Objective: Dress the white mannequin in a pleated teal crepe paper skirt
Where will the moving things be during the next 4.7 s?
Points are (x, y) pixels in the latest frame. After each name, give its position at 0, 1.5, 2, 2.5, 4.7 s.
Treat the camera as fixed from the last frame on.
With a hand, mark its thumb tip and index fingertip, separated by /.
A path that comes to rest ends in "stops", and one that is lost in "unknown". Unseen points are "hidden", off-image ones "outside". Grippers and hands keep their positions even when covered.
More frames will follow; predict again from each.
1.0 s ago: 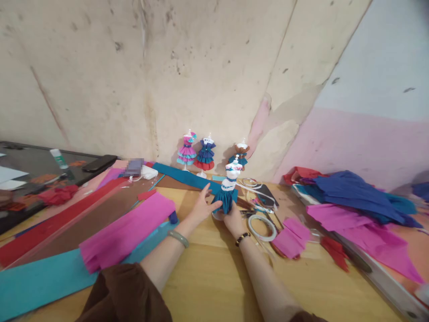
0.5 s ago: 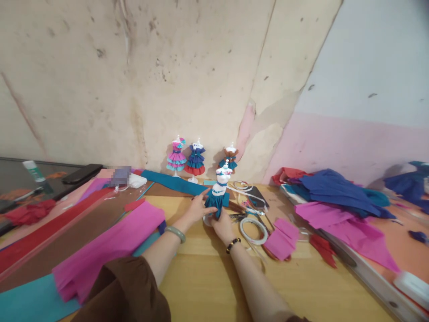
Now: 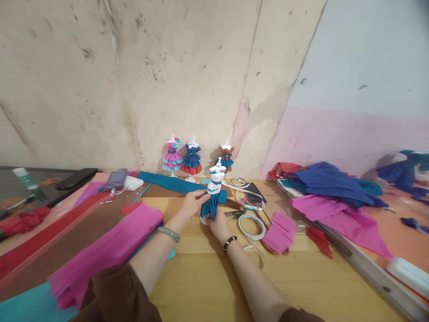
white mannequin with teal skirt: (214, 193) (202, 199) (195, 201) (186, 200) (186, 200)
teal crepe paper sheet: (176, 184) (176, 184) (176, 184) (176, 184) (104, 144)
left hand: (208, 192)/(209, 188) (202, 197)/(199, 186) (195, 204)/(186, 181) (145, 252)/(146, 230) unknown

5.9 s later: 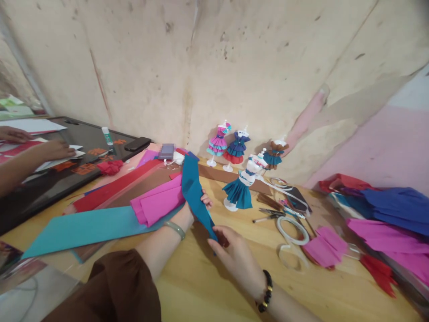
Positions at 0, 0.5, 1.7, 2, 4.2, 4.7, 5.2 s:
teal crepe paper sheet: (194, 194) (208, 203) (197, 204) (197, 203) (200, 200) (192, 209) (192, 210)
left hand: (204, 187)/(207, 187) (196, 181)/(200, 181) (188, 175)/(187, 172) (186, 179)/(185, 171) unknown
right hand: (210, 241)/(209, 236) (236, 258)/(231, 263) (212, 256)/(212, 262) (214, 253)/(212, 259) (238, 223)/(240, 228) (234, 231)/(236, 234) (234, 231)/(235, 238)

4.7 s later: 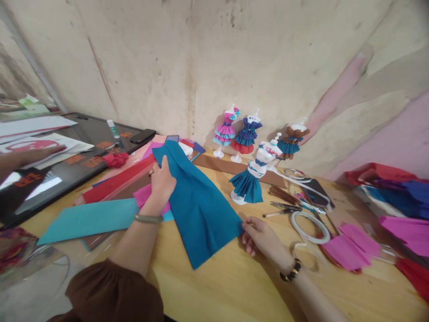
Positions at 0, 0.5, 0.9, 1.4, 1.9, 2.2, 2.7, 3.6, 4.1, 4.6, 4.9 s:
teal crepe paper sheet: (195, 201) (196, 202) (195, 202) (197, 206) (194, 196) (192, 196) (196, 198) (191, 192) (190, 186) stops
black thread snips: (284, 207) (284, 207) (284, 207) (284, 207) (284, 207) (284, 207) (284, 207) (265, 260) (255, 268) (249, 262) (247, 261)
left hand: (177, 177)/(173, 159) (192, 178)/(191, 173) (201, 183)/(194, 172) (209, 192)/(202, 179) (204, 186)/(199, 175) (204, 185)/(199, 175) (204, 185)/(200, 176) (234, 258)/(218, 242) (219, 240)/(217, 243) (217, 239)/(215, 242) (214, 241)/(212, 247)
right hand: (241, 225)/(243, 228) (241, 225)/(242, 232) (235, 226)/(233, 221) (210, 279)/(207, 253) (214, 277)/(209, 245) (270, 220)/(261, 216) (292, 211)/(283, 209) (254, 245)/(255, 261) (242, 246)/(242, 267) (235, 243)/(242, 261) (233, 244)/(237, 263)

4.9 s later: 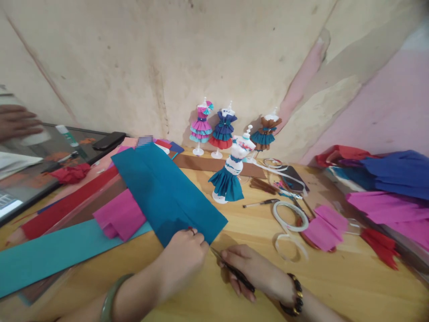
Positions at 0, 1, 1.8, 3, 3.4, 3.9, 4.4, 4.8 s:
black thread snips: (232, 268) (230, 262) (229, 260) (227, 260) stops
left hand: (197, 251)/(197, 257) (193, 249)/(195, 257) (189, 246)/(192, 259) (190, 248)/(191, 261) (188, 249)/(192, 261) (194, 248)/(198, 261) stops
right hand: (218, 251)/(223, 270) (216, 245)/(223, 269) (214, 241)/(219, 264) (210, 240)/(218, 261) stops

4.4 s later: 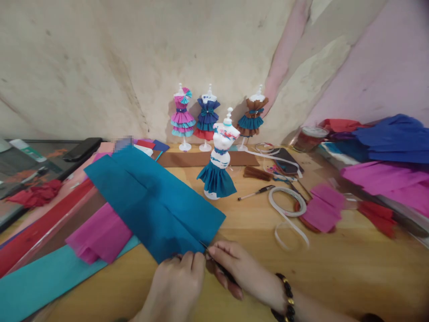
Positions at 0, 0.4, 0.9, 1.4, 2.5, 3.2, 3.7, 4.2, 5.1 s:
teal crepe paper sheet: (154, 200) (155, 200) (155, 201) (156, 201) (157, 203) (159, 203) (160, 204) (163, 206) (167, 210)
left hand: (189, 258)/(193, 274) (189, 258)/(193, 275) (189, 262)/(196, 278) (189, 260)/(194, 277) (191, 264)/(198, 282) (193, 268)/(202, 286) (197, 269)/(204, 290) (201, 272)/(207, 291) (207, 282)/(215, 289)
right hand: (205, 249)/(215, 267) (205, 249)/(216, 268) (205, 249)/(215, 268) (206, 249)/(217, 268) (207, 249)/(218, 269) (206, 247)/(216, 265) (206, 248)/(217, 266) (207, 248)/(217, 267) (208, 245)/(231, 278)

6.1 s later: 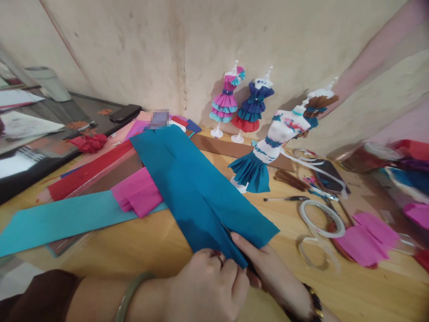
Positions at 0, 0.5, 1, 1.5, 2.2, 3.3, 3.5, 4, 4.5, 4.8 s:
teal crepe paper sheet: (198, 192) (201, 194) (203, 195) (203, 196) (195, 194) (193, 200) (193, 199) (188, 191) (189, 191) (188, 186)
black thread snips: (239, 249) (239, 248) (238, 249) (239, 250) (262, 261) (243, 252) (238, 248) (243, 237) (247, 252) (244, 257)
left hand: (239, 280)/(235, 280) (243, 286)/(238, 285) (241, 290)/(240, 295) (241, 300)/(240, 303) (227, 260)/(229, 265) outside/(230, 265) (205, 270)/(209, 272) (186, 232)/(194, 220) (201, 258)/(203, 252) (198, 241)/(200, 243)
right hand: (230, 233)/(245, 258) (229, 232)/(248, 256) (233, 232)/(236, 260) (233, 234)/(233, 264) (243, 237)/(253, 264) (232, 259)/(233, 269) (225, 252)/(227, 258) (230, 244)/(228, 239) (240, 237)/(224, 248) (239, 235)/(229, 254)

